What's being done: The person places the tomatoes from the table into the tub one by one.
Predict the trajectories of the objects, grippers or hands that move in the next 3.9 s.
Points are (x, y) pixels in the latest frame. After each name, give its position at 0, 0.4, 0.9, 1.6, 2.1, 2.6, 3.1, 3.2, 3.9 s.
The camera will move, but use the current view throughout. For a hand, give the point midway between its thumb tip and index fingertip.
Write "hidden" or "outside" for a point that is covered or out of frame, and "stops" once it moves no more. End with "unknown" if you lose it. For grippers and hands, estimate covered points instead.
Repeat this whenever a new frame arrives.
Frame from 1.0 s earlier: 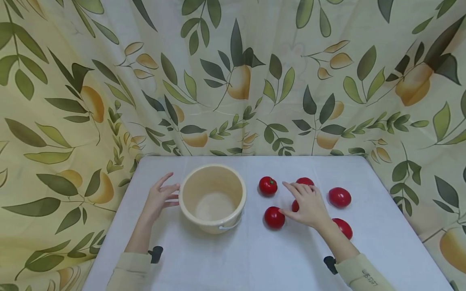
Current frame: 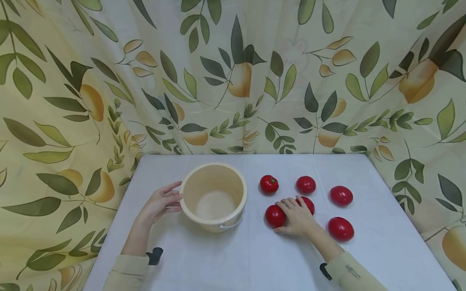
red tomato: (275, 216) (274, 216) (273, 197) (233, 174) (204, 183) (200, 191) (205, 193) stops
right hand: (283, 216) (283, 216) (282, 198) (242, 175) (214, 183) (210, 190) (215, 193) stops

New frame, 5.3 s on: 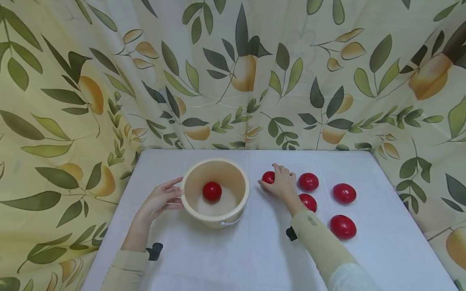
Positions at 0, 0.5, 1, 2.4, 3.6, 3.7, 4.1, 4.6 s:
red tomato with green stem: (269, 179) (270, 181) (270, 180) (205, 186) (204, 207) (206, 208) stops
right hand: (274, 173) (278, 180) (278, 180) (212, 186) (214, 207) (215, 207) (215, 206) (222, 178)

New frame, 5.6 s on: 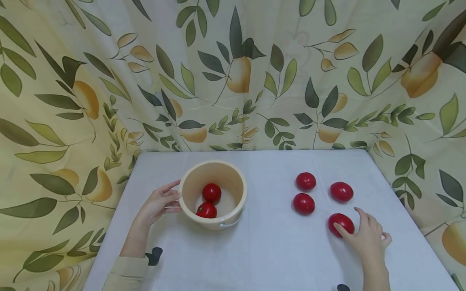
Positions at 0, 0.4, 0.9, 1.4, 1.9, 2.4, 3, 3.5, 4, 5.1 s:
red tomato: (341, 225) (341, 225) (340, 225) (333, 204) (286, 172) (237, 176) (215, 191) (217, 197) (225, 202) (226, 202)
right hand: (353, 216) (352, 229) (348, 226) (340, 205) (295, 174) (247, 178) (224, 192) (228, 199) (230, 199) (311, 159)

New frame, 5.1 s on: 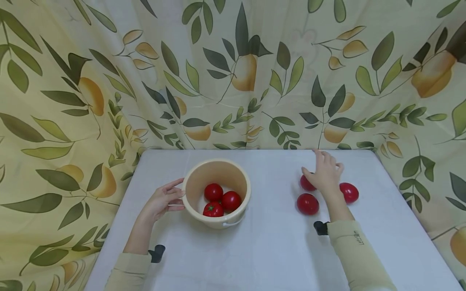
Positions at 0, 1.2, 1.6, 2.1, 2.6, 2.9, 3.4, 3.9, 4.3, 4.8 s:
red tomato: (349, 192) (345, 191) (335, 172) (285, 152) (227, 167) (209, 180) (200, 194) (202, 198) stops
right hand: (316, 159) (354, 194) (344, 173) (294, 154) (236, 168) (217, 181) (209, 195) (213, 198) (211, 193) (253, 168)

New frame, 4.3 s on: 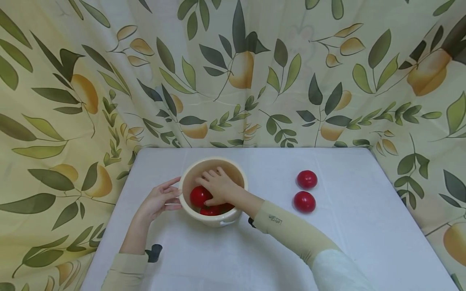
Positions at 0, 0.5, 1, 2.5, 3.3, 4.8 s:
red tomato: (304, 201) (304, 201) (304, 201) (282, 175) (222, 174) (220, 185)
right hand: (208, 192) (251, 167) (307, 185) (290, 176) (231, 176) (228, 186)

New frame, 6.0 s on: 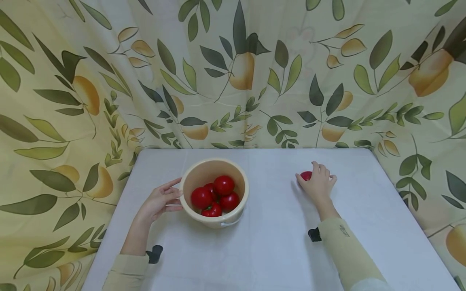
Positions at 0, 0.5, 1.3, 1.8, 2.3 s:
red tomato: (307, 176) (307, 180) (292, 160) (248, 165) (222, 189)
right hand: (313, 168) (316, 181) (300, 161) (255, 166) (229, 191)

